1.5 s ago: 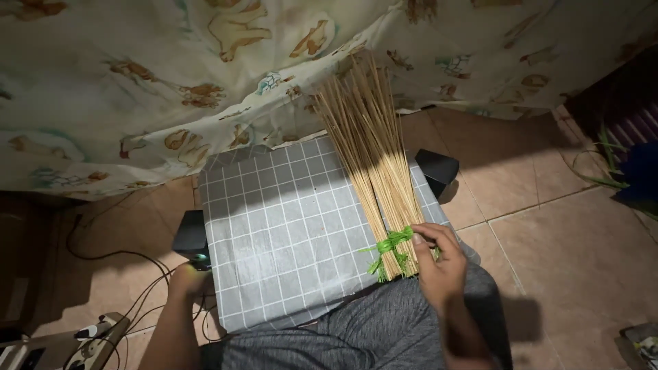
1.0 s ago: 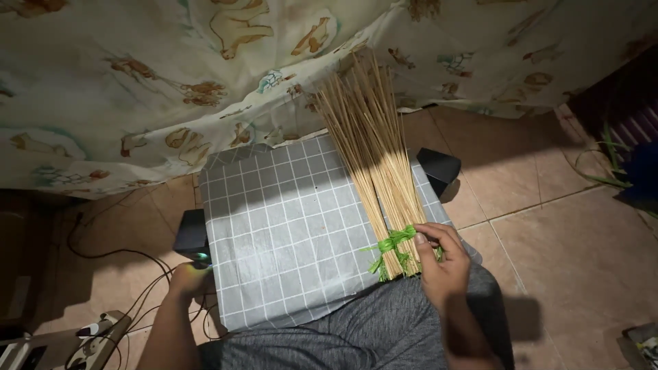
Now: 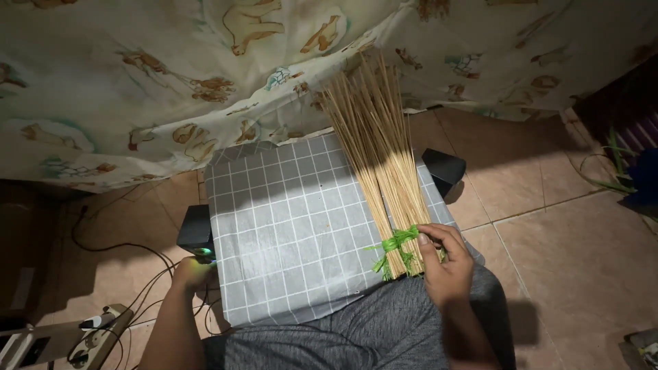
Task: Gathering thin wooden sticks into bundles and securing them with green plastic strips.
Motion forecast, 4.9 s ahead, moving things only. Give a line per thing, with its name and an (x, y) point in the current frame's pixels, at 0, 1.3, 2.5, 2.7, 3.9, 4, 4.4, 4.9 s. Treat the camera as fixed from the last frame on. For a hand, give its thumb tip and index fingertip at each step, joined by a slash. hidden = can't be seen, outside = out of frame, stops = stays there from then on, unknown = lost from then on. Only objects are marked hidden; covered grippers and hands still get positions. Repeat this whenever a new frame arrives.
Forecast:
bundle of thin wooden sticks: (396, 175) (396, 175) (396, 175) (396, 175) (372, 203) (359, 204) (271, 226) (182, 207)
green plastic strip: (407, 235) (407, 235) (407, 235) (407, 235) (407, 266) (402, 271) (383, 331) (351, 344)
left hand: (215, 265)/(210, 271) (196, 278)/(198, 280) (223, 289)/(215, 281) (223, 275)/(215, 271) (231, 292)/(238, 282) (285, 308)/(284, 284) (311, 264)/(328, 241) (264, 246)/(281, 242)
right hand: (422, 241)/(418, 229) (423, 234)/(435, 218) (422, 236)/(435, 217) (425, 238)/(435, 217) (409, 281)/(413, 243) (400, 292)/(400, 252) (394, 328)/(369, 293) (337, 363)/(398, 280)

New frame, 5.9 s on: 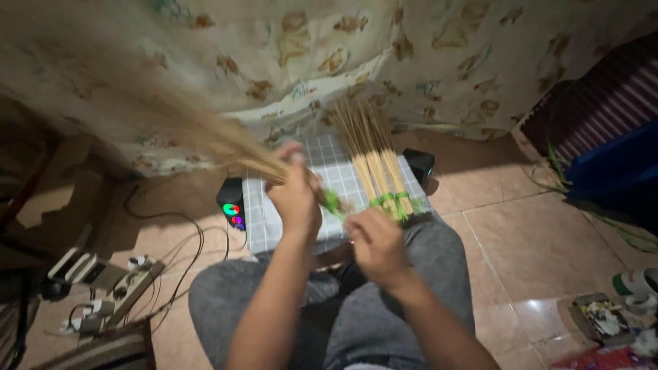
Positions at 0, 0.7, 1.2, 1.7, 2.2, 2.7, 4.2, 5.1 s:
bundle of thin wooden sticks: (226, 139) (219, 150) (176, 139) (180, 150) (188, 142) (300, 185) (281, 192) (278, 187)
green plastic strip: (332, 202) (337, 209) (336, 194) (321, 183) (327, 198) (350, 188) stops
left hand: (299, 156)/(297, 144) (263, 151)/(262, 152) (227, 142)/(231, 154) (245, 144)/(253, 152) (264, 124)/(272, 128) (322, 196)/(323, 207) (266, 200)/(251, 197) (221, 229)/(214, 229)
right hand: (347, 223)/(343, 226) (424, 184)/(417, 198) (479, 160)/(471, 183) (385, 184)/(391, 150) (327, 174)/(332, 182) (323, 247)/(326, 223) (290, 249)/(287, 230) (394, 206)/(395, 195)

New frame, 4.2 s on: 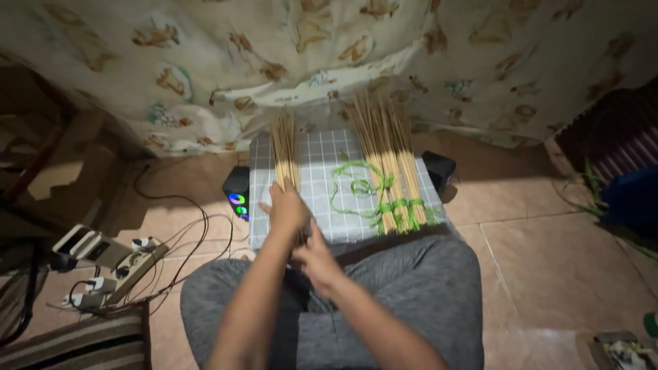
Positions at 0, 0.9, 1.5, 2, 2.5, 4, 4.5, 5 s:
bundle of thin wooden sticks: (407, 173) (407, 173) (407, 173) (407, 173) (407, 173) (287, 123) (256, 114) (241, 118)
green plastic strip: (415, 203) (415, 203) (415, 203) (415, 203) (415, 203) (350, 238) (345, 218) (327, 210)
left hand: (272, 192)/(257, 186) (225, 216)/(218, 215) (250, 223)/(240, 230) (251, 221)/(244, 229) (251, 220)/(244, 231) (338, 161)/(342, 146) (318, 160)/(318, 143) (272, 136)/(270, 143)
right hand: (292, 248)/(290, 227) (407, 213)/(409, 200) (429, 204)/(431, 194) (424, 199)/(425, 191) (411, 204)/(425, 198) (364, 248)/(361, 229) (374, 237)/(366, 244) (376, 227)/(371, 230)

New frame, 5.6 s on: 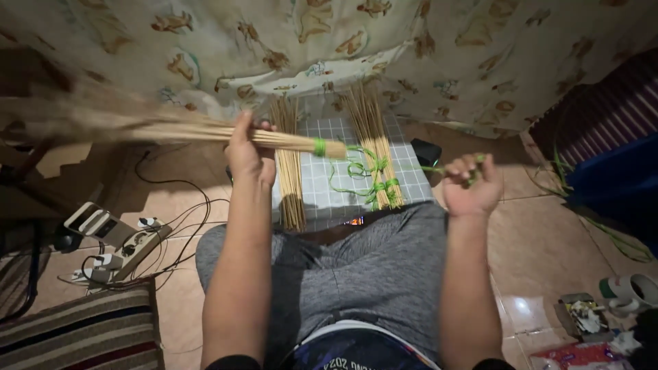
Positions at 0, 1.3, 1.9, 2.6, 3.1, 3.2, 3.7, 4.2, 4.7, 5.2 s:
bundle of thin wooden sticks: (195, 132) (244, 103) (314, 161) (317, 159) (320, 159) (320, 159) (320, 159) hidden hidden hidden
bundle of thin wooden sticks: (380, 149) (380, 149) (380, 149) (380, 149) (380, 149) (378, 147) (422, 147) (344, 119) (298, 108) (270, 99)
green plastic strip: (380, 161) (352, 165) (350, 163) (350, 163) (350, 163) (350, 163) (350, 163) hidden hidden hidden
green plastic strip: (392, 184) (392, 184) (392, 184) (392, 184) (392, 184) (386, 185) (443, 184) (396, 226) (361, 204) (351, 197)
left hand: (249, 110)/(247, 120) (296, 124)/(294, 117) (301, 176)/(293, 169) (315, 178)/(307, 170) (319, 184)/(316, 173) (334, 191)/(331, 175) (362, 206)/(365, 186) (389, 150)/(404, 134) (354, 138)/(350, 131) (339, 135)/(338, 135)
right hand: (491, 154)/(485, 160) (354, 156)/(363, 145) (306, 199)/(316, 184) (324, 198)/(320, 187) (397, 184)/(406, 179) (383, 188)/(396, 178) (434, 194)/(448, 164) (411, 211)/(399, 196) (358, 211)/(360, 188) (357, 202)/(358, 201)

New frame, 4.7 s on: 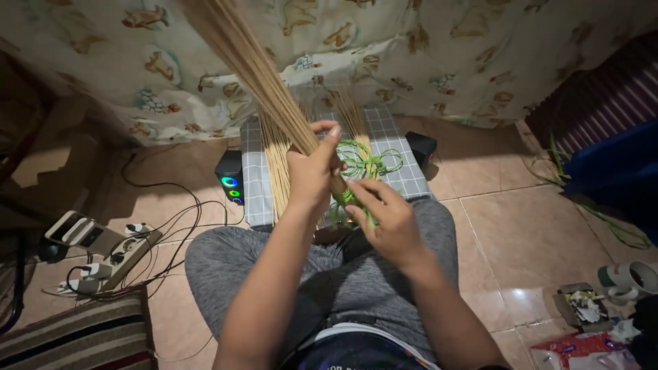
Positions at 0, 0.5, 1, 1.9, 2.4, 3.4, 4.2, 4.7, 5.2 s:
bundle of thin wooden sticks: (278, 103) (245, 95) (192, 122) (151, 150) (199, 126) (292, 159) (292, 161) (297, 154) (297, 154)
green plastic strip: (347, 200) (338, 193) (321, 176) (374, 137) (333, 159) (359, 166) (359, 166) (353, 162) (346, 162)
left hand: (338, 132)/(334, 126) (322, 130)/(321, 129) (270, 128)/(254, 125) (173, 125)/(183, 137) (255, 110)/(259, 114) (301, 159)/(274, 151) (280, 157)/(274, 154) (280, 148)/(266, 146) (283, 156)/(269, 152)
right hand: (345, 208)/(347, 184) (345, 198)/(345, 197) (391, 165)/(386, 170) (480, 118)/(477, 116) (329, 166)/(331, 162) (298, 196)/(314, 170) (301, 197)/(302, 191) (369, 160)/(374, 143) (385, 136)/(386, 121)

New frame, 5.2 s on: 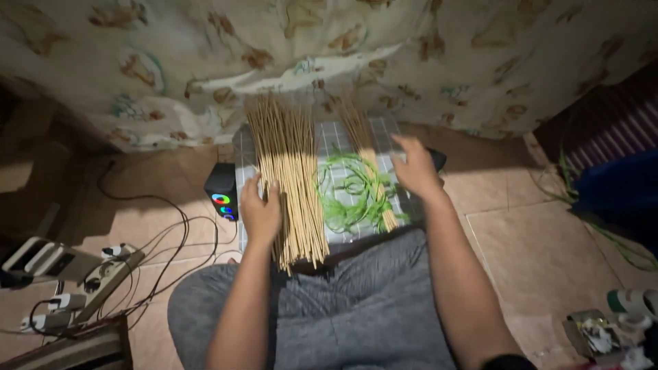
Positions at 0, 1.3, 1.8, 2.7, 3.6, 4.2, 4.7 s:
bundle of thin wooden sticks: (369, 161) (369, 161) (369, 161) (403, 158) (340, 165) (284, 124) (218, 124)
green plastic strip: (383, 207) (383, 207) (383, 207) (417, 193) (380, 227) (344, 238) (322, 202)
left hand: (276, 182)/(260, 175) (198, 197)/(194, 196) (211, 225)/(206, 223) (185, 206)/(179, 209) (340, 163)/(363, 152) (326, 146)/(322, 136) (261, 122)/(256, 110)
right hand: (391, 157)/(392, 139) (379, 200)/(384, 184) (396, 188)/(392, 182) (404, 198)/(414, 183) (375, 211)/(367, 205) (374, 226)/(378, 209) (364, 209)/(356, 206)

